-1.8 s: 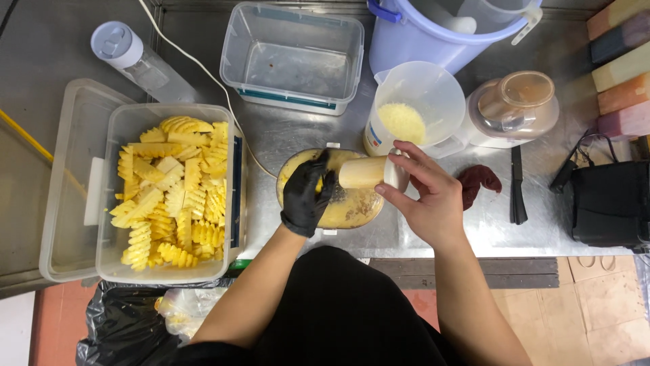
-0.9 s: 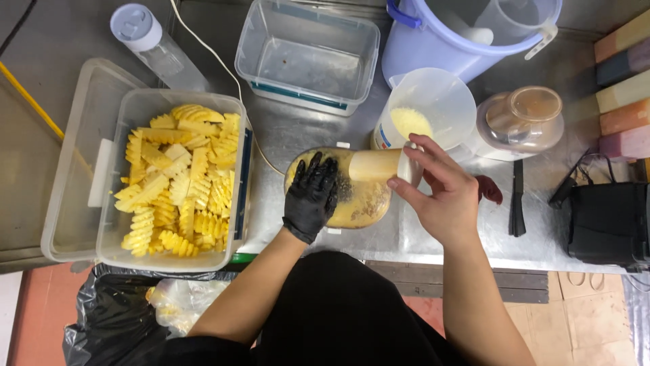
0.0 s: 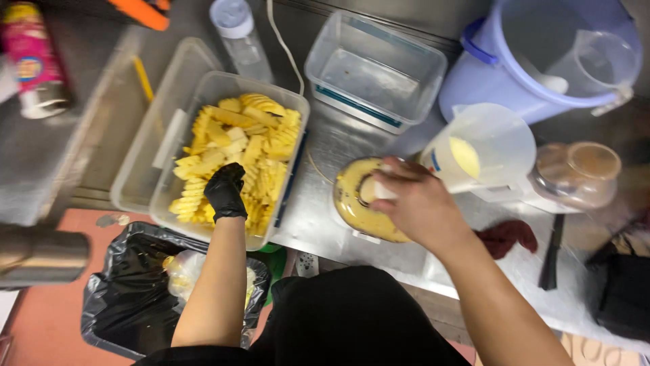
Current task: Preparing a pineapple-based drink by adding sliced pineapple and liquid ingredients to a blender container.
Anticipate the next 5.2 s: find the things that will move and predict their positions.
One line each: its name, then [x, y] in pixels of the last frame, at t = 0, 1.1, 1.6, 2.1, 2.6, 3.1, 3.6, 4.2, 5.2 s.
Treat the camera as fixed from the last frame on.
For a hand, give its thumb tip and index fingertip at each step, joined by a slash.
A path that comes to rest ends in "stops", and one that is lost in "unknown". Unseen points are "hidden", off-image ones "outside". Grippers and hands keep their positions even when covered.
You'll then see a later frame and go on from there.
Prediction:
white cylindrical juicer pusher: [383, 189] [367, 188] [385, 181] [367, 192] [384, 168] [366, 186] [367, 182] [415, 187] [446, 199]
handful of ridged pineapple slices: hidden hidden hidden hidden hidden hidden hidden [312, 166] [374, 202]
left hand: [226, 168]/[232, 163] [323, 175]/[313, 137] [334, 181]/[334, 161] [339, 178]/[339, 173] [352, 193]/[358, 182] [204, 161]/[204, 139] [203, 163]/[204, 147] [303, 176]/[310, 158] [396, 184]/[375, 185]
right hand: [374, 208]/[376, 176] [369, 202]/[365, 176] [383, 200]/[385, 167] [363, 210]/[360, 183] [384, 187]/[392, 152] [360, 199]/[359, 174] [361, 197]/[361, 174] [416, 203]/[428, 166] [446, 216]/[461, 179]

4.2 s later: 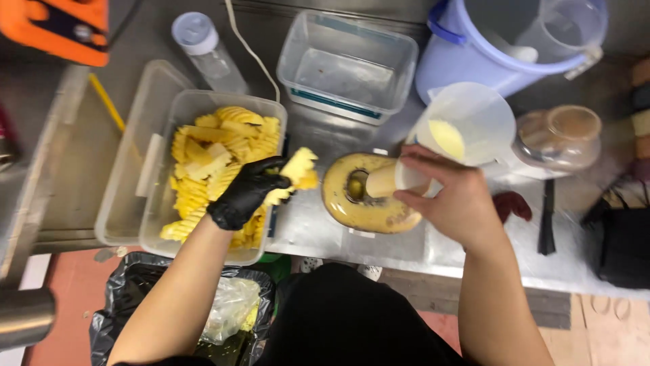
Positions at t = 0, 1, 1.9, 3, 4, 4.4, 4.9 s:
white cylindrical juicer pusher: [396, 180] [420, 187] [350, 197] [388, 192] [392, 190] [425, 197] [427, 202]
handful of ridged pineapple slices: [295, 173] [362, 199] [307, 194] hidden hidden hidden hidden
long yellow pineapple slice: hidden hidden hidden hidden [287, 164] [366, 187] [367, 202]
left hand: [287, 184]/[292, 165] [380, 178]/[361, 182] [302, 180]/[311, 169] [300, 190]/[299, 172] [280, 165]/[270, 138] [376, 190]/[370, 163] [381, 202]/[381, 186]
right hand: [399, 196]/[405, 157] [430, 204]/[440, 166] [350, 216]/[344, 184] [383, 208]/[384, 178] [398, 207]/[404, 176] [431, 215]/[447, 180] [440, 222]/[457, 189]

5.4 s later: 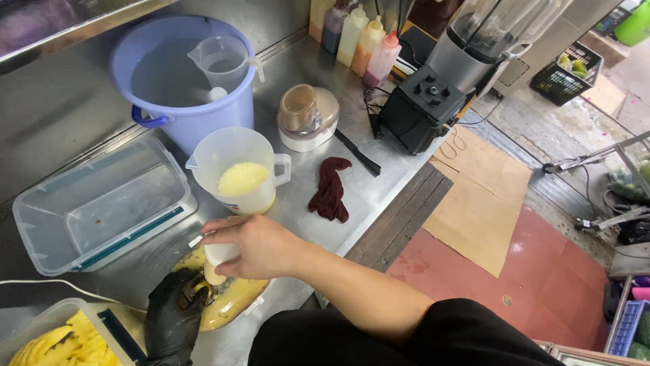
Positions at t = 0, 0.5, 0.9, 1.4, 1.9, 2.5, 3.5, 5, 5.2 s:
white cylindrical juicer pusher: [219, 258] [215, 267] [182, 309] [186, 306] [166, 309] stops
left hand: [203, 288]/[193, 276] [214, 289]/[197, 268] [144, 356]/[145, 344] outside/[161, 354] outside [214, 283]/[203, 255] [200, 281]/[190, 272] [203, 288]/[189, 278] [206, 287]/[189, 277]
right hand: [223, 273]/[207, 243] [219, 281]/[203, 251] [204, 312]/[171, 304] [204, 311]/[178, 303] [252, 316]/[251, 313] [268, 314]/[263, 311] [273, 264]/[274, 264] stops

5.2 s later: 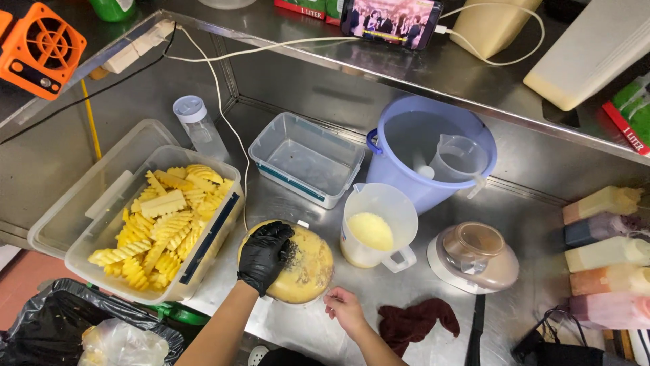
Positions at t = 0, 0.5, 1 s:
left hand: [285, 250]/[289, 234] [287, 249]/[292, 233] [248, 236]/[248, 221]
right hand: [325, 299]/[327, 303] [326, 304]/[326, 307] [352, 331]/[350, 332]

